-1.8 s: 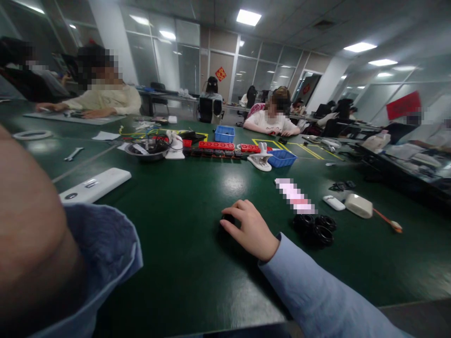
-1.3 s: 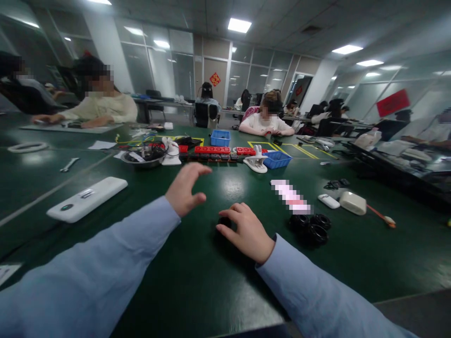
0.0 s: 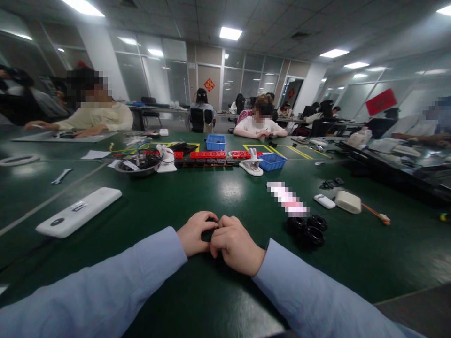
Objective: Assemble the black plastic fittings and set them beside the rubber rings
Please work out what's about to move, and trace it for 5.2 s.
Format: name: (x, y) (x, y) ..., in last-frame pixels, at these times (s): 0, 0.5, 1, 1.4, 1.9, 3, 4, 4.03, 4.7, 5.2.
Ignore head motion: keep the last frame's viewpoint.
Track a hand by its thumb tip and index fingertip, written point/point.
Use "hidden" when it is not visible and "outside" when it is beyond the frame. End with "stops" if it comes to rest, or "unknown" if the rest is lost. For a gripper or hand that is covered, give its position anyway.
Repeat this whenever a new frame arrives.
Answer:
black plastic fitting: (208, 236) (219, 234) (218, 233) (218, 233) (217, 237) (219, 233) (218, 234) (218, 234) (217, 235) (208, 237)
right hand: (218, 244)/(214, 259) (212, 241)/(218, 221) (214, 241)/(218, 225) (216, 241)/(217, 232) (221, 243)/(210, 234) (217, 233)/(216, 222) (216, 236)/(217, 230) (216, 235)/(217, 230) (221, 238)/(211, 233) (222, 241)/(214, 255)

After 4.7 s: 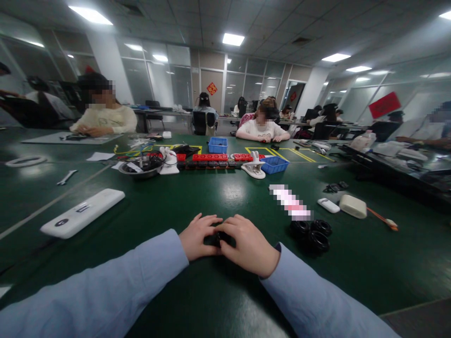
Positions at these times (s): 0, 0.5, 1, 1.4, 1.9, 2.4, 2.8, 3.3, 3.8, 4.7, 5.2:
black plastic fitting: (219, 238) (210, 240) (213, 240) (220, 236) (220, 237) (220, 238) (220, 240) (210, 240) (219, 239) stops
right hand: (223, 242)/(214, 236) (224, 245)/(216, 260) (226, 247)/(221, 260) (216, 241)/(220, 228) (217, 241)/(221, 234) (220, 242)/(217, 235) (223, 247)/(212, 238) (223, 245)/(216, 260) (228, 236)/(218, 231) stops

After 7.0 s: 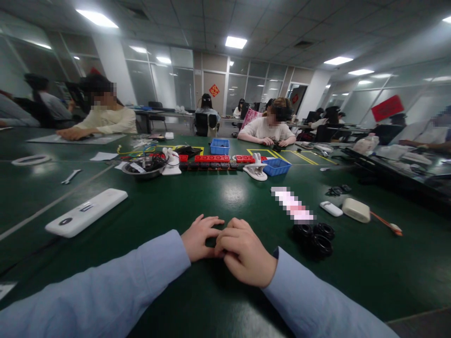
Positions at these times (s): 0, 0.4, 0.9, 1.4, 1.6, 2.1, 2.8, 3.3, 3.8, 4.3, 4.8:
black plastic fitting: (212, 242) (220, 240) (222, 236) (222, 237) (221, 237) (217, 240) (211, 241) (216, 238) (220, 236) stops
left hand: (221, 254)/(228, 239) (222, 257)/(226, 237) (221, 253)/(224, 233) (222, 252)/(224, 235) (220, 250)/(223, 235) (222, 254)/(218, 239) (221, 256)/(219, 238) (222, 255)/(221, 234) stops
right hand: (228, 250)/(217, 257) (225, 232)/(223, 226) (219, 243)/(223, 233) (221, 243)/(222, 234) (222, 243)/(219, 235) (227, 246)/(214, 243) (215, 244)/(219, 259) (225, 230)/(220, 221) (217, 238)/(220, 229) (215, 242)/(219, 232) (220, 241)/(216, 233)

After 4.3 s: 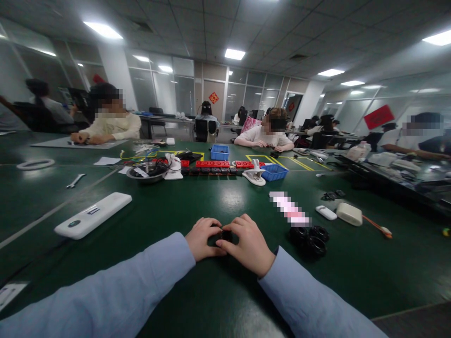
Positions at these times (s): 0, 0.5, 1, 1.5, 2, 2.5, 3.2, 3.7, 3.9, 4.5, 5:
black plastic fitting: (222, 238) (224, 238) (219, 244) (213, 242) (220, 241) (223, 238) (223, 239) stops
right hand: (219, 242)/(222, 233) (223, 242)/(219, 234) (225, 247)/(213, 245) (224, 252)/(219, 265) (227, 233)/(225, 229) (220, 246)/(222, 235) (223, 245)/(219, 235) (226, 246)/(219, 233) (226, 248)/(220, 236) (234, 243)/(217, 242) (237, 234)/(222, 232)

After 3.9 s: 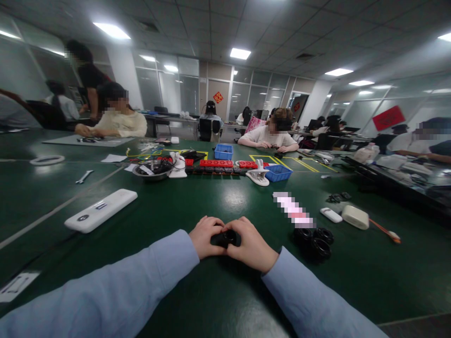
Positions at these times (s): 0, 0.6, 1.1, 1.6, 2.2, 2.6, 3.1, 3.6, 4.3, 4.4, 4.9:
black plastic fitting: (225, 238) (226, 242) (226, 240) (226, 237) (226, 236) (225, 239) (222, 241) (216, 240) (227, 236) stops
right hand: (229, 246)/(223, 234) (237, 242)/(220, 240) (240, 233)/(225, 230) (222, 241)/(225, 233) (223, 241)/(224, 232) (227, 242)/(220, 233) (226, 246)/(216, 246) (227, 248)/(217, 259) (224, 242)/(227, 231) (225, 242)/(227, 232) (226, 246)/(226, 234)

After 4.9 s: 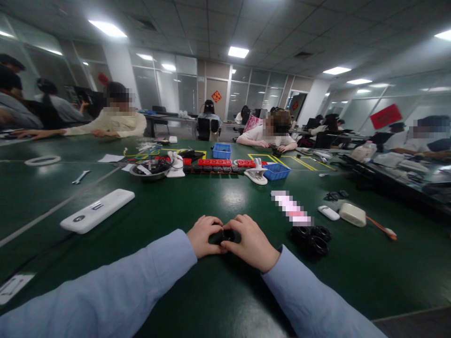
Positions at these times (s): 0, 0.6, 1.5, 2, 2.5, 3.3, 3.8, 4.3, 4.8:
right hand: (224, 245)/(224, 233) (226, 243)/(221, 234) (233, 243)/(223, 250) (235, 238)/(225, 249) (225, 231)/(228, 222) (225, 243)/(224, 233) (227, 244)/(219, 234) (225, 241)/(219, 247) (231, 235)/(221, 238)

